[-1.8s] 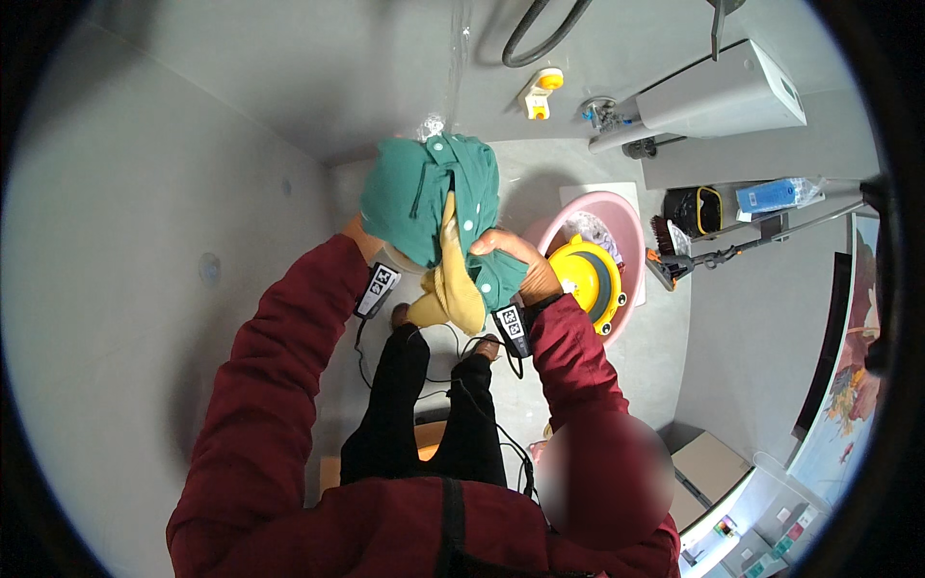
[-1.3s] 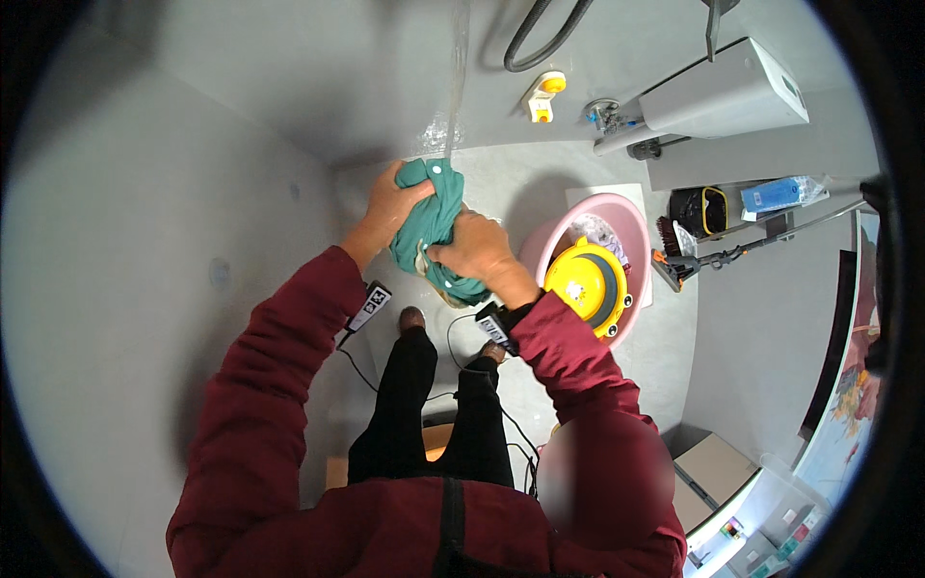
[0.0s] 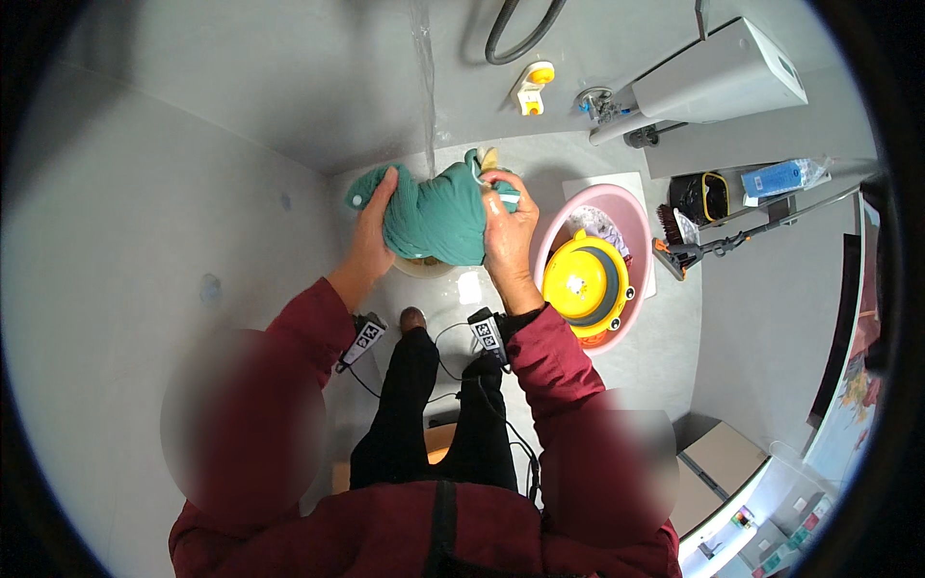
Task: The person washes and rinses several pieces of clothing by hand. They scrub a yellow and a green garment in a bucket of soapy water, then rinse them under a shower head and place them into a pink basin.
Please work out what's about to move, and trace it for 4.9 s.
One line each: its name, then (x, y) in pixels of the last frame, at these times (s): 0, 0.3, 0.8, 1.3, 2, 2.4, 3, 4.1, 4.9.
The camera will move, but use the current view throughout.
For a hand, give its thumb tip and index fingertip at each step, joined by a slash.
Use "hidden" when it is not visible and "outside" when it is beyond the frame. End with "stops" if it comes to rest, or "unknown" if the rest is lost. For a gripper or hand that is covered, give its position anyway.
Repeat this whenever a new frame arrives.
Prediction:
green garment with white dots: (437, 217) (417, 225) (429, 210) (441, 221) (420, 256) (405, 219) (432, 171) (403, 176) (433, 153)
left hand: (411, 202)/(408, 180) (435, 218)/(443, 180) (435, 178)/(446, 161) (367, 175)/(424, 183) (388, 196)/(434, 203) (426, 223)/(435, 218) (375, 142)/(386, 148) (366, 108)/(404, 111) (388, 163)/(390, 158)
right hand: (483, 189)/(484, 180) (435, 212)/(442, 192) (444, 186)/(451, 168) (491, 185)/(479, 177) (433, 296)/(444, 261) (368, 336)/(368, 320) (456, 134)/(461, 123) (440, 221)/(457, 158) (456, 63)/(455, 49)

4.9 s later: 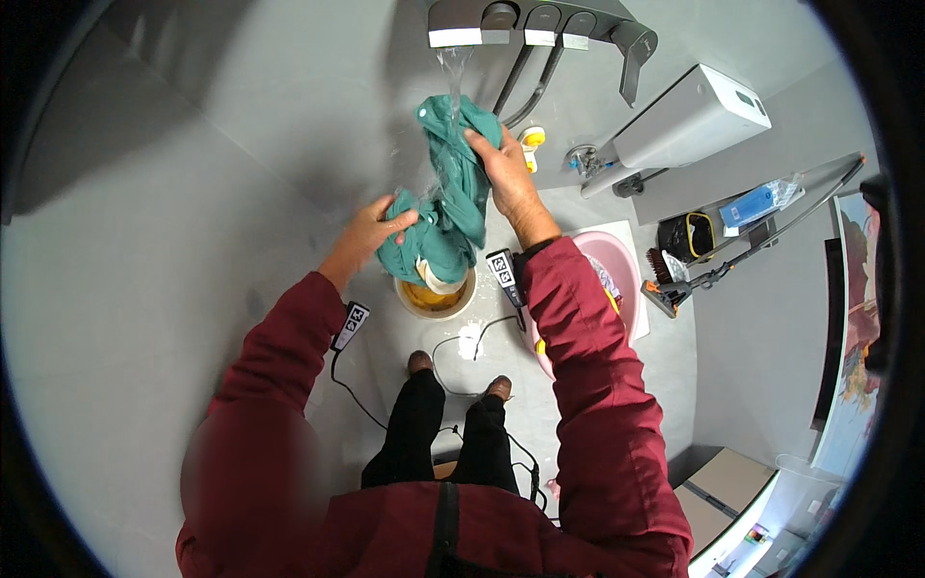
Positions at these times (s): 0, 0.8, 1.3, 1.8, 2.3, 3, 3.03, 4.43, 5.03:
green garment with white dots: (449, 202) (456, 194) (490, 202) (446, 186) (473, 245) (501, 312) (503, 314) (503, 342) (513, 381)
left hand: (416, 209)/(414, 207) (430, 270)/(414, 206) (434, 211)/(430, 200) (438, 182)/(428, 152) (456, 265)/(464, 231) (481, 289)/(511, 288) (487, 281)/(514, 285) (499, 338)/(499, 337) (493, 381)/(485, 367)
right hand: (468, 135)/(467, 123) (487, 161)/(478, 151) (579, 189)/(570, 182) (544, 246)/(536, 244) (497, 229)/(453, 230) (525, 340)/(493, 331) (527, 342)/(494, 336) (541, 353)/(523, 354) (521, 389)/(511, 378)

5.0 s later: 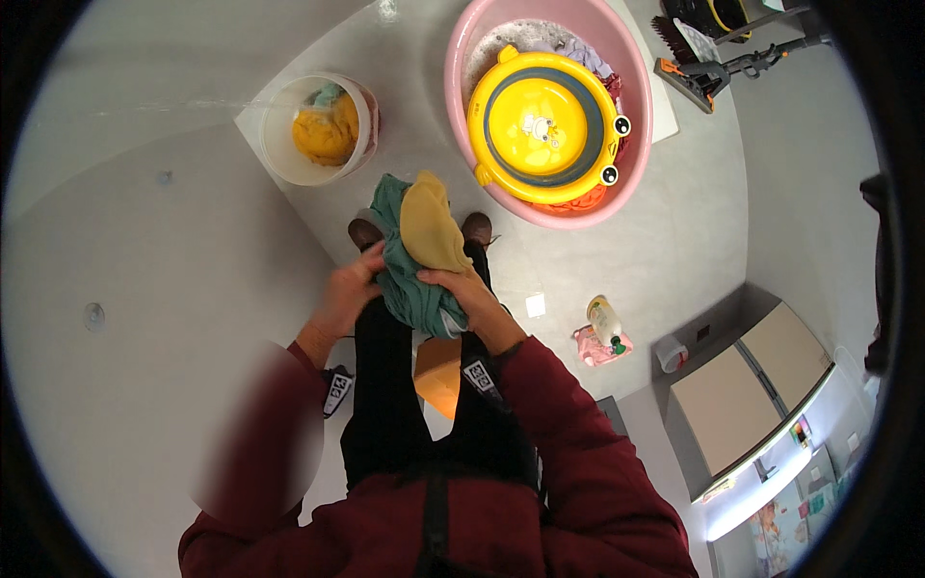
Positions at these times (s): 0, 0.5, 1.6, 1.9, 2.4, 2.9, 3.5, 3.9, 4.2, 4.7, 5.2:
green garment with white dots: (416, 257) (387, 280) (412, 305) (406, 267) (386, 271) (398, 269) (469, 233) (575, 134) (537, 118) stops
left hand: (375, 270)/(378, 240) (268, 262)/(371, 167) (412, 314)/(426, 257) (403, 262)/(381, 213) (396, 237)/(400, 211) (434, 252)/(428, 243) (432, 185)/(451, 194) (465, 154)/(475, 156) (353, 192)/(357, 196) (329, 175)/(334, 144) (313, 148)/(310, 152)
right hand: (422, 275)/(414, 252) (426, 321)/(390, 315) (416, 330)/(386, 304) (476, 250)/(441, 248) (434, 315)/(449, 292) (376, 359)/(383, 348) (512, 224)/(515, 206) (601, 183)/(595, 178) (504, 241)/(503, 239) (404, 287)/(403, 283) (412, 272)/(408, 272)

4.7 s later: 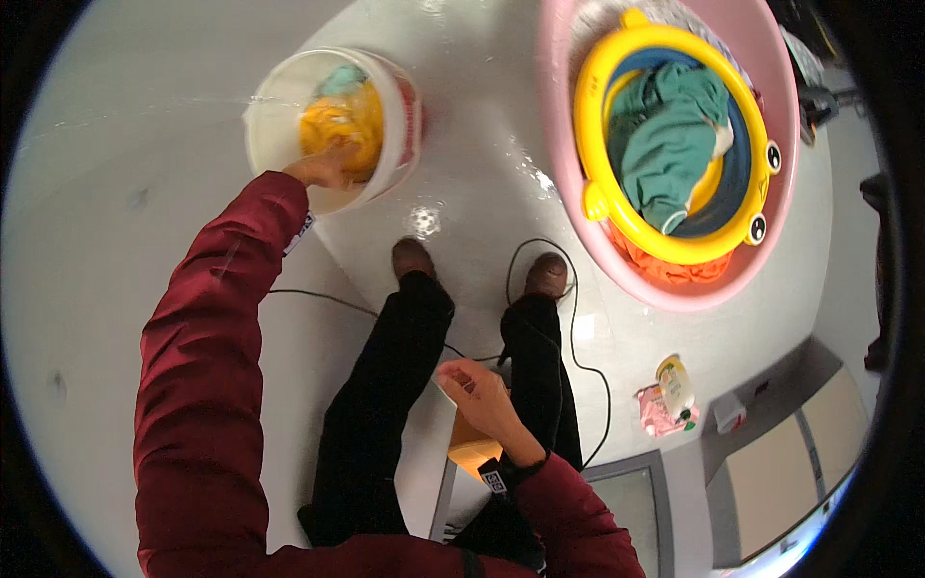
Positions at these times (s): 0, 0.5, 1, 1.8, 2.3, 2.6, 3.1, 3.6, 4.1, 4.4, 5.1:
mustard yellow garment: (344, 130) (337, 155) (163, 186) (98, 261) (237, 168) (266, 210) (253, 290) (231, 251) (209, 286) (172, 319) (210, 231)
left hand: (351, 193)/(360, 149) (319, 159)/(318, 163) (141, 209)/(167, 198) (42, 341)/(50, 309) (206, 193)/(218, 190) (254, 221)/(305, 232) (242, 208)/(278, 182) (252, 268)/(259, 235) (193, 338)/(214, 274) (130, 279)/(197, 201) (196, 194)/(198, 166)
right hand: (446, 379)/(445, 369) (459, 357)/(453, 353) (418, 306)/(416, 301) (280, 233)/(279, 203) (261, 221)/(283, 221) (262, 264)/(286, 263) (325, 429)/(351, 410) (311, 214)/(288, 221) (234, 312)/(243, 260) (189, 348)/(192, 301) (222, 265)/(242, 223)

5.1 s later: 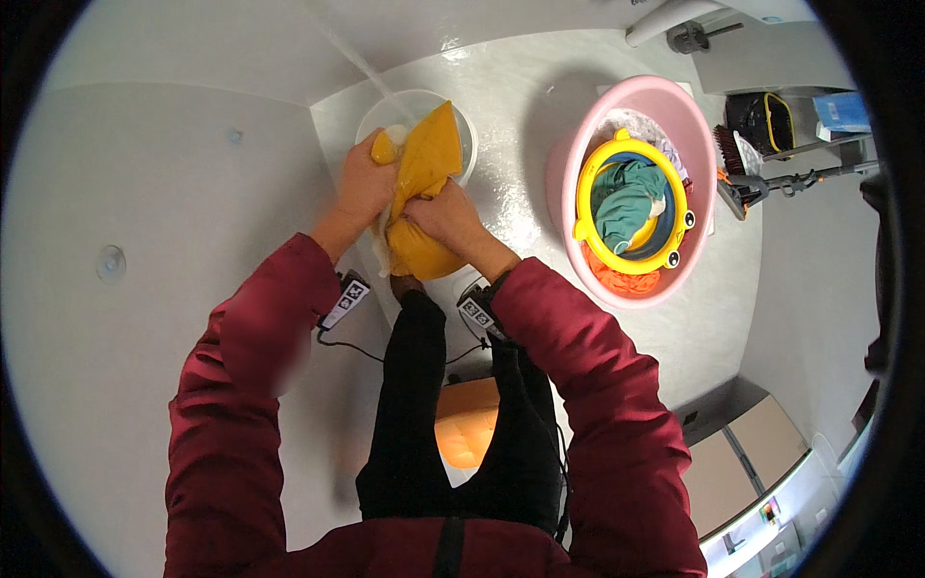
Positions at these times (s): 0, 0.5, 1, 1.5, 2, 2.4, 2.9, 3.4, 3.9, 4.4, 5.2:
mustard yellow garment: (422, 181) (385, 194) (417, 234) (390, 228) (403, 242) (429, 234) (425, 238) (369, 254) (362, 262) (481, 290) (515, 285)
left hand: (410, 157)/(403, 140) (396, 183)/(394, 165) (401, 228)/(389, 205) (441, 232)/(454, 198) (434, 214)/(443, 192) (433, 228)/(444, 206) (391, 219)/(379, 212) (330, 251)/(315, 243) (307, 262)/(315, 247) (489, 251)/(507, 250) (536, 299)/(521, 278)
right hand: (402, 204)/(408, 186) (397, 240)/(409, 193) (495, 202)/(458, 184) (419, 265)/(442, 232) (400, 294)/(418, 271) (417, 286)/(416, 274) (494, 239)/(498, 204) unknown

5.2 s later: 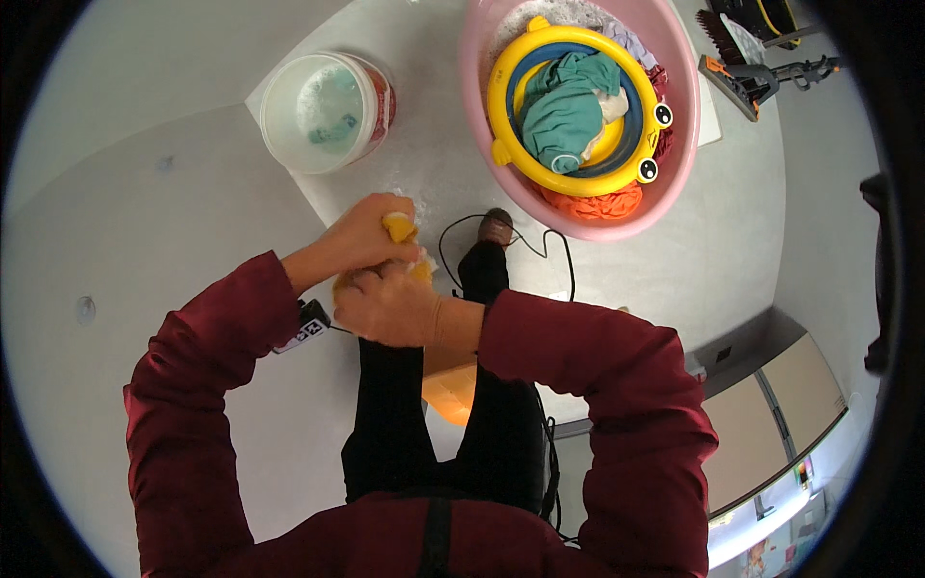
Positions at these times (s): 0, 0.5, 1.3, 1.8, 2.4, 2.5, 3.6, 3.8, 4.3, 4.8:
mustard yellow garment: (403, 238) (454, 226) (602, 115) stops
small teal and blue sock: (334, 123) (334, 123) (334, 123) (347, 84) (288, 87) (285, 98) (365, 178) (351, 140) (366, 168) (413, 258)
left hand: (419, 254)/(397, 232) (405, 190)/(414, 190) (345, 129)/(344, 113) (344, 99)/(351, 89) (295, 117)/(303, 111) (291, 126)/(307, 117) (399, 161)/(408, 143) (389, 156)/(392, 130) (328, 159)/(335, 163) (307, 166)/(309, 163)
right hand: (356, 311)/(361, 306) (475, 226)/(485, 202) (389, 257)/(390, 248) (393, 245)/(393, 242) (402, 199)/(403, 192) (399, 148)/(398, 136) (414, 151)/(387, 157) (402, 143)/(392, 140) (403, 144)/(398, 163) (428, 246)/(425, 255)

